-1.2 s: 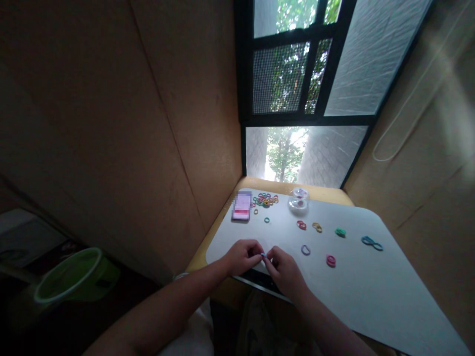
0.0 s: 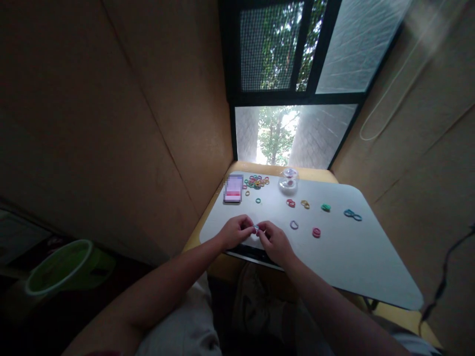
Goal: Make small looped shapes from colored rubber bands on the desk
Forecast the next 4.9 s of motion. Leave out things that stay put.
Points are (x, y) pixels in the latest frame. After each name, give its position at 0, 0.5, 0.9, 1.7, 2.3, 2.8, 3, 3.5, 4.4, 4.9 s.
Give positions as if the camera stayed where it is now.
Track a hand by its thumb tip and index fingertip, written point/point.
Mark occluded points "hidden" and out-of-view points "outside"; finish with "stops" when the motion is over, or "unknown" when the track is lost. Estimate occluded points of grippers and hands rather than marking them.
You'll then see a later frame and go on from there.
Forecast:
left hand: (256, 229)/(252, 230) (255, 233)/(254, 233) (254, 236)/(252, 237) (252, 237)/(252, 237) (251, 239)/(252, 238) (253, 234)/(251, 234) (253, 234)/(251, 233) (251, 235)/(253, 232) (255, 232)/(251, 232) (254, 236)/(251, 235)

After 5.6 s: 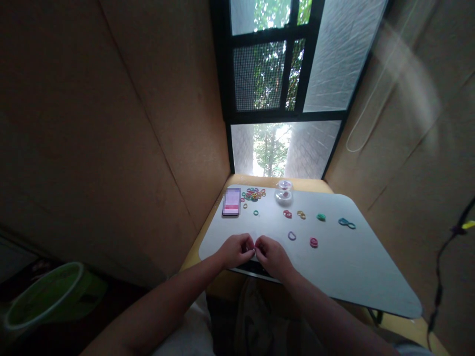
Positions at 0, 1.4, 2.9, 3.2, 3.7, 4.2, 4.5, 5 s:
left hand: (253, 253)/(251, 251) (254, 246)/(251, 246) stops

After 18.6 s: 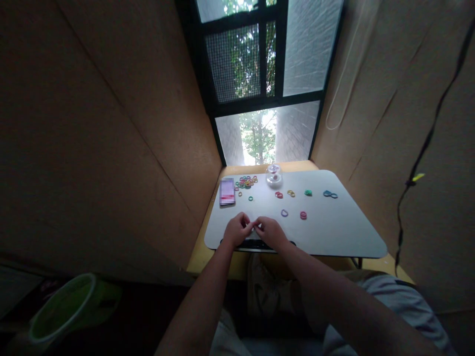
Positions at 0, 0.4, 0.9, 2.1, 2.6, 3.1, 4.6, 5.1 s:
light blue rubber band: (253, 224) (253, 224) (255, 224) hidden (255, 222) (260, 214) (332, 191) (334, 193)
right hand: (256, 226)/(255, 228) (256, 226)/(251, 220) (257, 221)/(253, 212) unknown

